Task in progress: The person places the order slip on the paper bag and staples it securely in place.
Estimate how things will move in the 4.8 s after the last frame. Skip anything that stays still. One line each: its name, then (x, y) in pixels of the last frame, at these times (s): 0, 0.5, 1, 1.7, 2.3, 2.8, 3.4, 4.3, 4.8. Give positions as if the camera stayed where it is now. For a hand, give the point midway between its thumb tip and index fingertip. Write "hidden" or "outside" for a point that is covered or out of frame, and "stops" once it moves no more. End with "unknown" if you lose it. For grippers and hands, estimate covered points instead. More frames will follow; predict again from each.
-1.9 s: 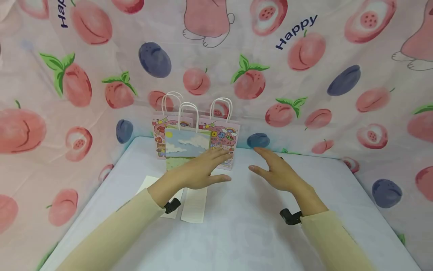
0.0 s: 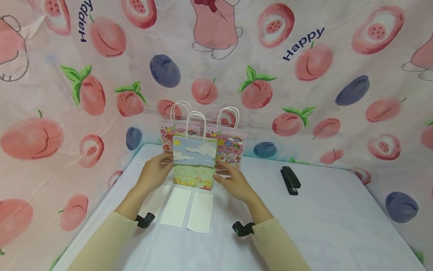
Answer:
landscape-print paper bag: (194, 163) (195, 163) (198, 160) (210, 163) (223, 167) (237, 166) (239, 169) (241, 176) (241, 178)
left hand: (175, 159) (177, 158) (179, 156) (190, 161) (203, 165) (215, 165) (218, 170) (220, 177) (222, 179)
right hand: (215, 168) (214, 168) (219, 165) (231, 166) (250, 164) (263, 162) (266, 166) stops

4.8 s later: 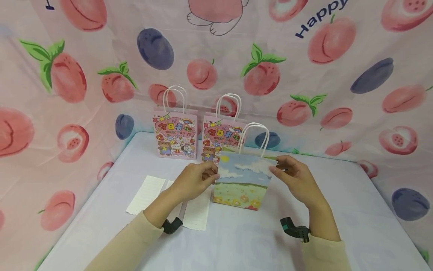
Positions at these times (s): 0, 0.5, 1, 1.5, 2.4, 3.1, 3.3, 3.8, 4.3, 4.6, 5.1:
left hand: (220, 176) (222, 157) (233, 152) (237, 158) (237, 162) (238, 162) (237, 163) (229, 158) (216, 158) (213, 167) (204, 184)
right hand: (271, 166) (273, 164) (265, 159) (261, 160) stops

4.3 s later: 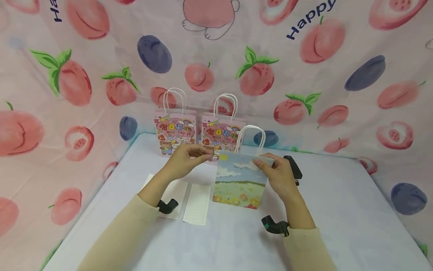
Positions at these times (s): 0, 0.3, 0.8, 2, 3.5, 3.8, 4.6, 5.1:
white order slip: (197, 204) (197, 204) (197, 204) (197, 204) (199, 205) (200, 203) (216, 186) (225, 174)
left hand: (213, 157) (211, 165) (203, 182) (201, 189) (202, 187) (202, 186) (215, 176) (223, 163)

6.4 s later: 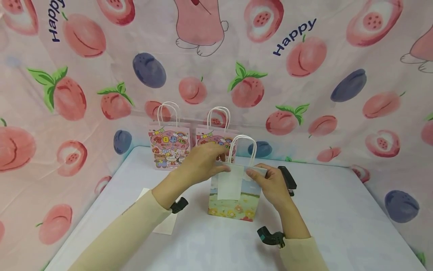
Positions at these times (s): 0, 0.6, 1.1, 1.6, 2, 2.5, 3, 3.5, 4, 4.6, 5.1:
left hand: (230, 164) (238, 158) (235, 160) (230, 171) (228, 172) (227, 172) (223, 175) (226, 173) stops
right hand: (248, 171) (247, 171) (244, 172) (245, 172) (245, 173) (253, 170) (291, 162) (294, 174) (292, 178) stops

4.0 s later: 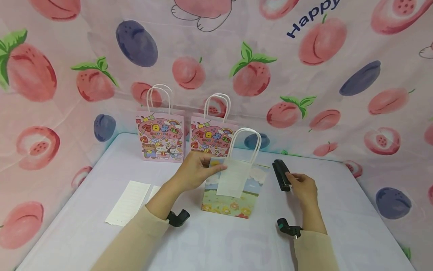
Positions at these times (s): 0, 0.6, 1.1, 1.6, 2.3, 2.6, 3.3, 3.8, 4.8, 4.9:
black stapler: (282, 175) (281, 176) (283, 177) (285, 162) (298, 148) (299, 149) (293, 159) (276, 163) (263, 165) (263, 164)
right hand: (291, 174) (286, 174) (290, 173) (292, 161) (295, 151) (295, 151) (283, 162) (266, 164) (254, 168) (256, 164)

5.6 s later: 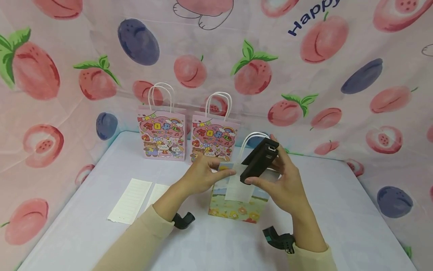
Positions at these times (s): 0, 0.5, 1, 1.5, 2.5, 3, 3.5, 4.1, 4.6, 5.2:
black stapler: (260, 160) (258, 159) (258, 159) (255, 159) (255, 157) (254, 156) (255, 157) (257, 157) (268, 155) (283, 152)
left hand: (235, 174) (235, 174) (236, 171) (245, 175) (246, 171) (245, 172) (245, 171) (241, 167) (241, 172) (242, 173)
right hand: (258, 161) (252, 167) (252, 166) (250, 168) (248, 164) (247, 163) (249, 165) (252, 162) (264, 157) (278, 155)

